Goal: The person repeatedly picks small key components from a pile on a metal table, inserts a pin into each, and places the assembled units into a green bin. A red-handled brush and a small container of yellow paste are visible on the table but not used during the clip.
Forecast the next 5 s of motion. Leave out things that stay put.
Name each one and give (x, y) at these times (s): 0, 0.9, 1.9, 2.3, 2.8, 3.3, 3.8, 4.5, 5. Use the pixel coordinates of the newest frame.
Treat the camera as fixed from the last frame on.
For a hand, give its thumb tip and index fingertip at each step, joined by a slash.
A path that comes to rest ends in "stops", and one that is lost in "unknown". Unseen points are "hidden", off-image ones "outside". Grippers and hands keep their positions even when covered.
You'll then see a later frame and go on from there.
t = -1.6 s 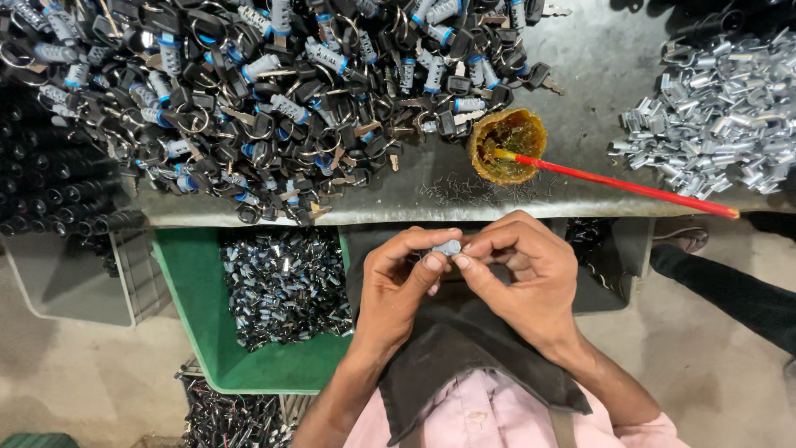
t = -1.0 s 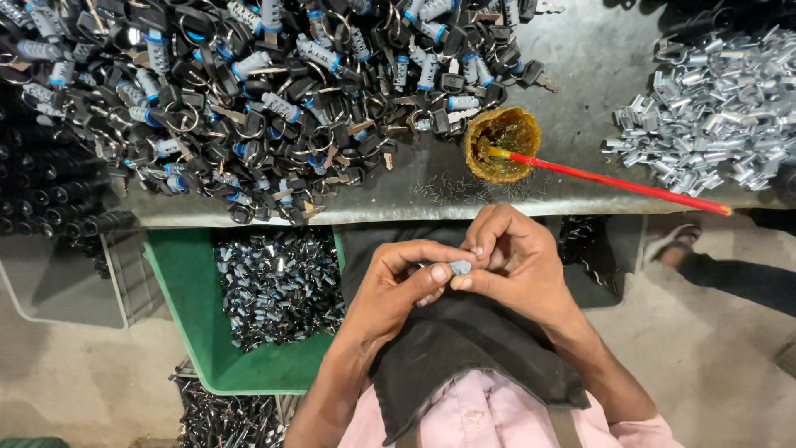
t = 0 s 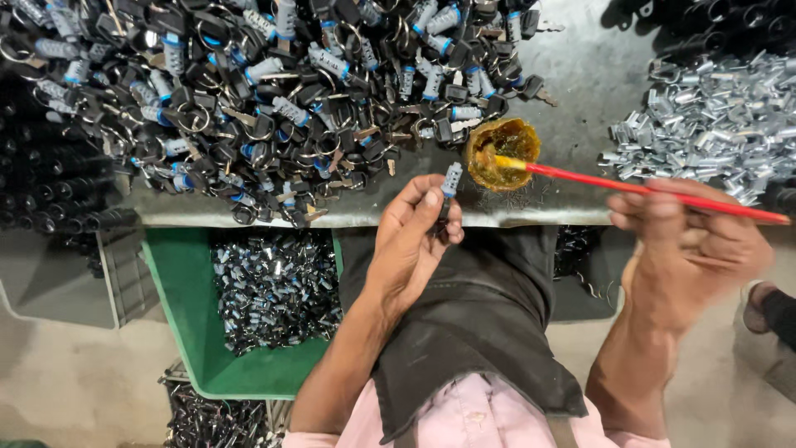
red-handled brush: (641, 189) (598, 190) (598, 190) (598, 190) (598, 190) (598, 190) (598, 190) (625, 197) (597, 187)
grey lock cylinder with keys: hidden hidden (371, 199) (388, 183) (417, 182) (348, 248) (428, 253) (447, 194) (402, 247)
left hand: (433, 195)/(443, 189) (302, 267)/(292, 257) (382, 216)/(362, 198) (362, 228)/(348, 216) (411, 193)/(408, 171) (356, 244)/(369, 220) (420, 264)/(433, 245) (429, 199)/(443, 194) (381, 250)/(416, 229)
right hand: (653, 187)/(651, 183) (427, 242)/(421, 211) (432, 235)/(436, 227) (451, 241)/(461, 236) (458, 248)/(463, 242) (456, 255)/(462, 249) (442, 264)/(452, 254) (633, 193)/(626, 190) (564, 221)/(563, 204)

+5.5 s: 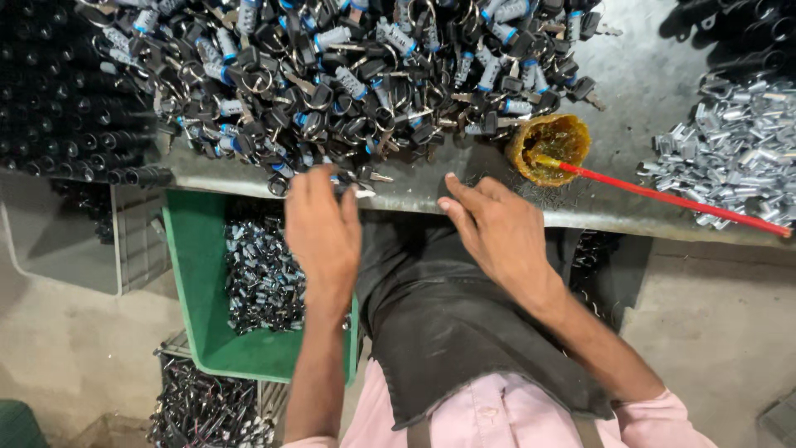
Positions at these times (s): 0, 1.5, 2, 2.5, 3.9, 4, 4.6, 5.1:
grey lock cylinder with keys: hidden (345, 186) (363, 177) (323, 200) (446, 237) (449, 241) (456, 243) (471, 261)
left hand: (352, 191)/(334, 173) (361, 186)/(339, 175) (368, 184)/(351, 172) (310, 184)/(325, 174) (429, 243)/(444, 232) (431, 242)/(449, 234) (443, 246)/(457, 235) (453, 254)/(477, 248)
right hand: (441, 208)/(447, 178) (528, 262)/(517, 267) unknown

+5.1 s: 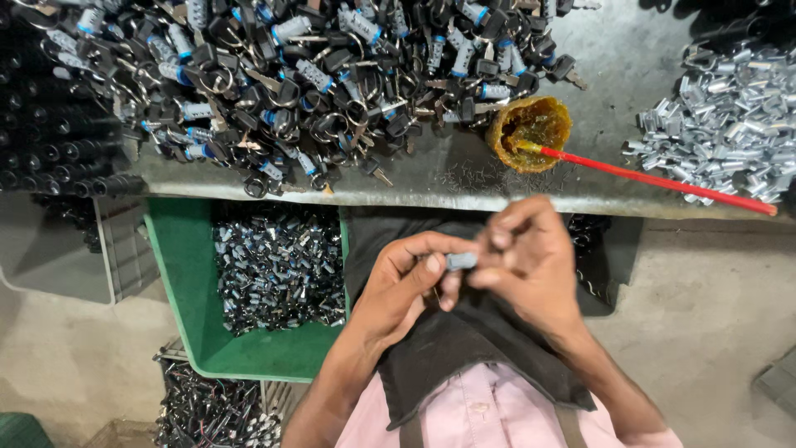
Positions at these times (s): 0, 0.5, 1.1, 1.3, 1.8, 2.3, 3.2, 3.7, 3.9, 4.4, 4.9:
red-handled brush: (647, 178) (686, 184) (647, 181) (647, 181) (647, 181) (647, 181) (647, 181) (647, 181) (679, 180) (673, 199) (612, 199)
grey lock cylinder with keys: (459, 261) (480, 168) hidden hidden hidden hidden hidden hidden hidden hidden hidden
grey lock cylinder with keys: (307, 165) (307, 165) (307, 165) (307, 165) (312, 192) (430, 230) (448, 235) (444, 225) (473, 205) (485, 180) hidden
left hand: (439, 256)/(464, 247) (463, 181)/(475, 170) (375, 291)/(373, 280) (299, 214)/(285, 222) (324, 196)/(319, 189) (419, 238)/(430, 221) (431, 242)/(446, 230) (435, 237)/(442, 216) (453, 219)/(458, 202) (466, 191)/(481, 183) (331, 264)/(332, 253)
right hand: (476, 260)/(512, 210) (681, 177)/(674, 174) (547, 233)/(542, 214) (468, 233)/(465, 203) (440, 218)/(431, 202) (446, 241)/(453, 233) (458, 245)/(469, 240) (595, 202)/(622, 171) (648, 164)/(656, 154) (680, 198)/(692, 191) (493, 243)/(489, 217)

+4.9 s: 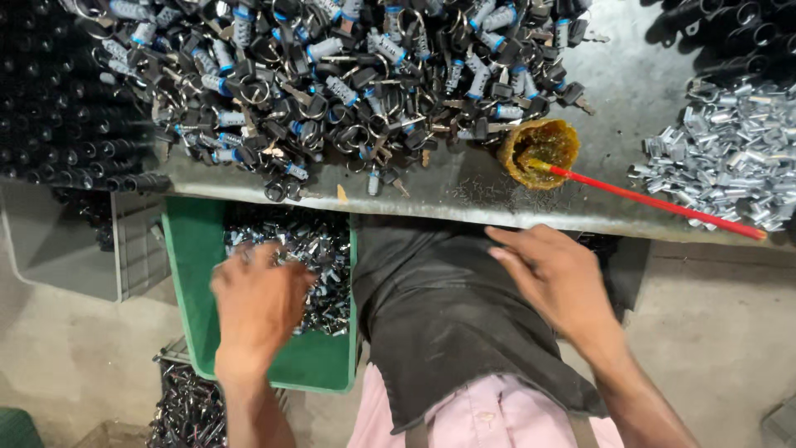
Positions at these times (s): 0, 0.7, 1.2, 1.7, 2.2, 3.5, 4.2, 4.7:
grey lock cylinder with keys: (373, 180) (348, 206) (416, 234) (420, 194) (459, 213) hidden hidden hidden
grey lock cylinder with keys: (295, 171) (295, 171) (295, 171) (295, 171) (295, 171) (295, 171) (318, 167) (361, 182)
left hand: (343, 264)/(344, 254) (351, 207)/(353, 193) (443, 236)/(446, 243) (430, 200)/(419, 198) (434, 226)/(449, 204) (333, 215)/(319, 210) (309, 177)/(310, 160) (353, 199)/(357, 176)
right hand: (500, 253)/(497, 228) (455, 232)/(455, 219) (459, 247)/(463, 234) (462, 241)/(470, 233) (466, 235)/(472, 226) (459, 261)/(468, 253) (466, 253)/(472, 249) (461, 249)/(472, 242)

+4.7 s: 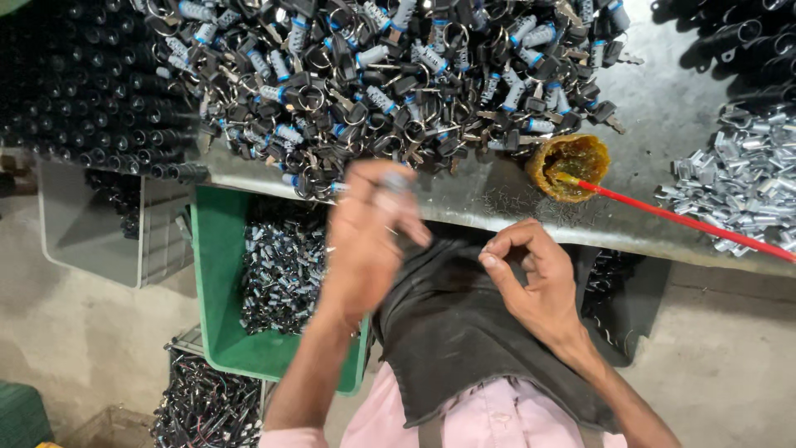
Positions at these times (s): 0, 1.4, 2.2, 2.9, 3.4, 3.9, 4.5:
red-handled brush: (678, 218) (678, 218) (704, 228) (694, 206) stops
grey lock cylinder with keys: (396, 184) (493, 263) (527, 193) hidden hidden hidden hidden
grey lock cylinder with keys: hidden (348, 187) (348, 187) (348, 187) (402, 189) (452, 242) (469, 205)
left hand: (388, 199)/(392, 178) (490, 269)/(479, 261) (516, 213)/(517, 197) (327, 221)/(324, 205) (388, 202)/(392, 186) (468, 249)/(471, 251) (469, 211)/(468, 199)
right hand: (486, 258)/(497, 250) (517, 271)/(528, 237) (706, 226)/(699, 224) (484, 243)/(484, 214) (479, 239)/(476, 226) (491, 259)/(501, 252) (494, 236)/(506, 232)

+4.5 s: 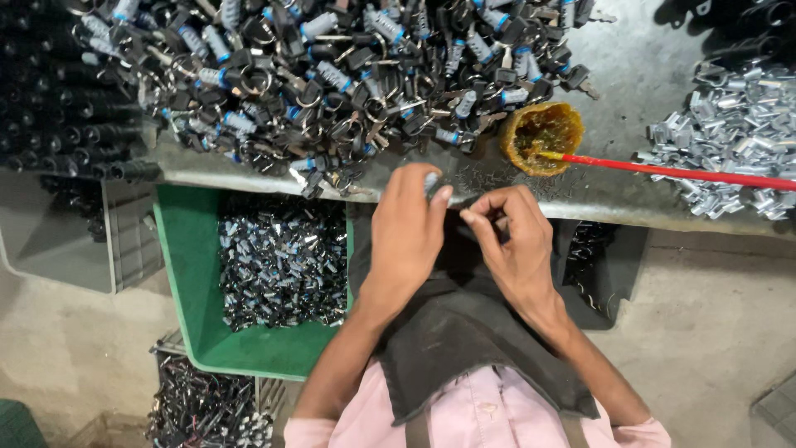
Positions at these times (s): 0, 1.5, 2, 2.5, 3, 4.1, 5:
red-handled brush: (669, 171) (695, 188) (673, 129) (673, 129) (673, 129) (673, 129) (648, 117)
grey lock cylinder with keys: (432, 184) (503, 177) (399, 297) hidden hidden hidden hidden
grey lock cylinder with keys: (446, 136) (446, 136) (446, 136) (433, 147) (417, 160) (444, 226) (477, 191)
left hand: (438, 190)/(437, 177) (473, 196)/(486, 190) (405, 284)/(409, 263) (430, 162)/(434, 145) (413, 178)/(404, 154) (433, 236)/(444, 217) (461, 200)/(469, 187)
right hand: (468, 215)/(480, 209) (665, 173)/(666, 165) (552, 248)/(549, 221) (438, 218)/(429, 193) (494, 236)/(504, 236) (456, 241)/(469, 232) (620, 144)/(643, 120)

